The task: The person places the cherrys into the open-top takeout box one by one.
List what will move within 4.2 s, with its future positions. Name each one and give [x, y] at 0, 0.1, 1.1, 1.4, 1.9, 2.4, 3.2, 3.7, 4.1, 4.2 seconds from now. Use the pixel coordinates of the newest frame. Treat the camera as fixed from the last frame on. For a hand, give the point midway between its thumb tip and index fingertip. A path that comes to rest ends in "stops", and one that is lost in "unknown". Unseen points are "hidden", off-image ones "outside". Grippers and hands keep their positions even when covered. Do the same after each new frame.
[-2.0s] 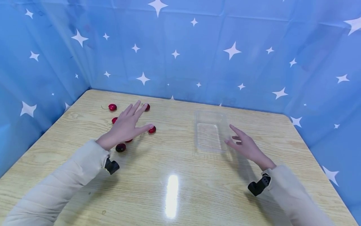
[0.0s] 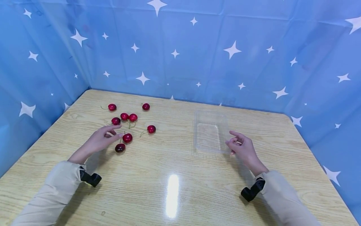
left hand: [125, 130] [125, 131] [126, 138] [126, 139] [125, 140] [124, 141] [123, 141] [123, 138] [124, 136] [125, 136]

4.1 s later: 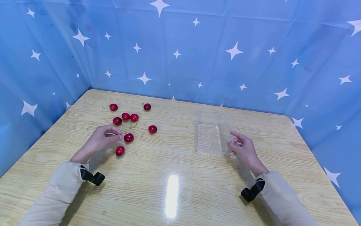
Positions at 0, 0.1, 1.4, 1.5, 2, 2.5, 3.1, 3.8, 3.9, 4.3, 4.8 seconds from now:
dark red cherry: [120, 151] [121, 149] [155, 144] [159, 143] [175, 142] [181, 138] [205, 123] [212, 117] [212, 117] [212, 119] [213, 127]
left hand: [126, 136] [126, 136] [157, 133] [161, 133] [177, 133] [187, 130] [213, 115] [219, 108] [220, 108] [220, 110] [220, 118]

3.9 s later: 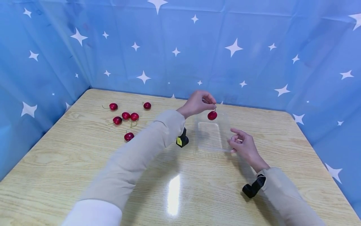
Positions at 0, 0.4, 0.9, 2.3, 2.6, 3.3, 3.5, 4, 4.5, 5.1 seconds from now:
dark red cherry: [212, 116] [211, 118] [213, 126] [215, 132] [215, 139] stops
left hand: [220, 106] [220, 108] [221, 117] [221, 120] [219, 117] [207, 115] [204, 116] [188, 123] [165, 121] [155, 126]

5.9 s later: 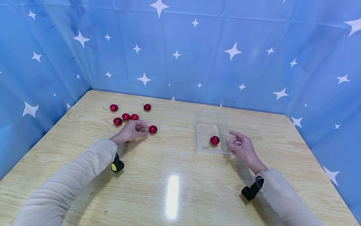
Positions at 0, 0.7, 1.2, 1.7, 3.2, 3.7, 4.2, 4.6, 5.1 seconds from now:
dark red cherry: [153, 129] [153, 129] [153, 129] [153, 130] [154, 131] [160, 131] [171, 133] [181, 133] [198, 122]
left hand: [152, 132] [151, 132] [151, 131] [151, 129] [158, 126] [164, 127] [176, 128] [188, 127] [206, 117]

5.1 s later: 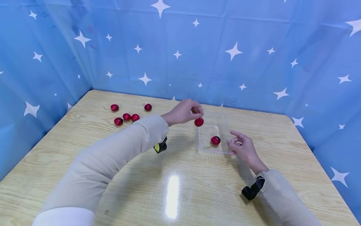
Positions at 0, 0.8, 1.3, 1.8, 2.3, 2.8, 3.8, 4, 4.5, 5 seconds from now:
dark red cherry: [199, 122] [213, 120] [213, 120] [214, 124] [215, 129] [215, 131] [217, 134] stops
left hand: [207, 117] [220, 114] [220, 113] [220, 117] [222, 123] [223, 124] [225, 122] [222, 119] [213, 117] [201, 123]

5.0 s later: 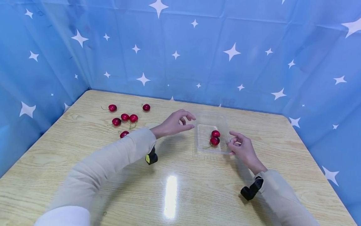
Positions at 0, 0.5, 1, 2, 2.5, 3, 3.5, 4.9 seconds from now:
dark red cherry: [124, 134] [124, 134] [124, 134] [124, 134] [126, 135] [129, 132] [129, 132] [169, 134]
left hand: [199, 123] [179, 130] [151, 122] [124, 131] [125, 133] [127, 131] [128, 128] [174, 128]

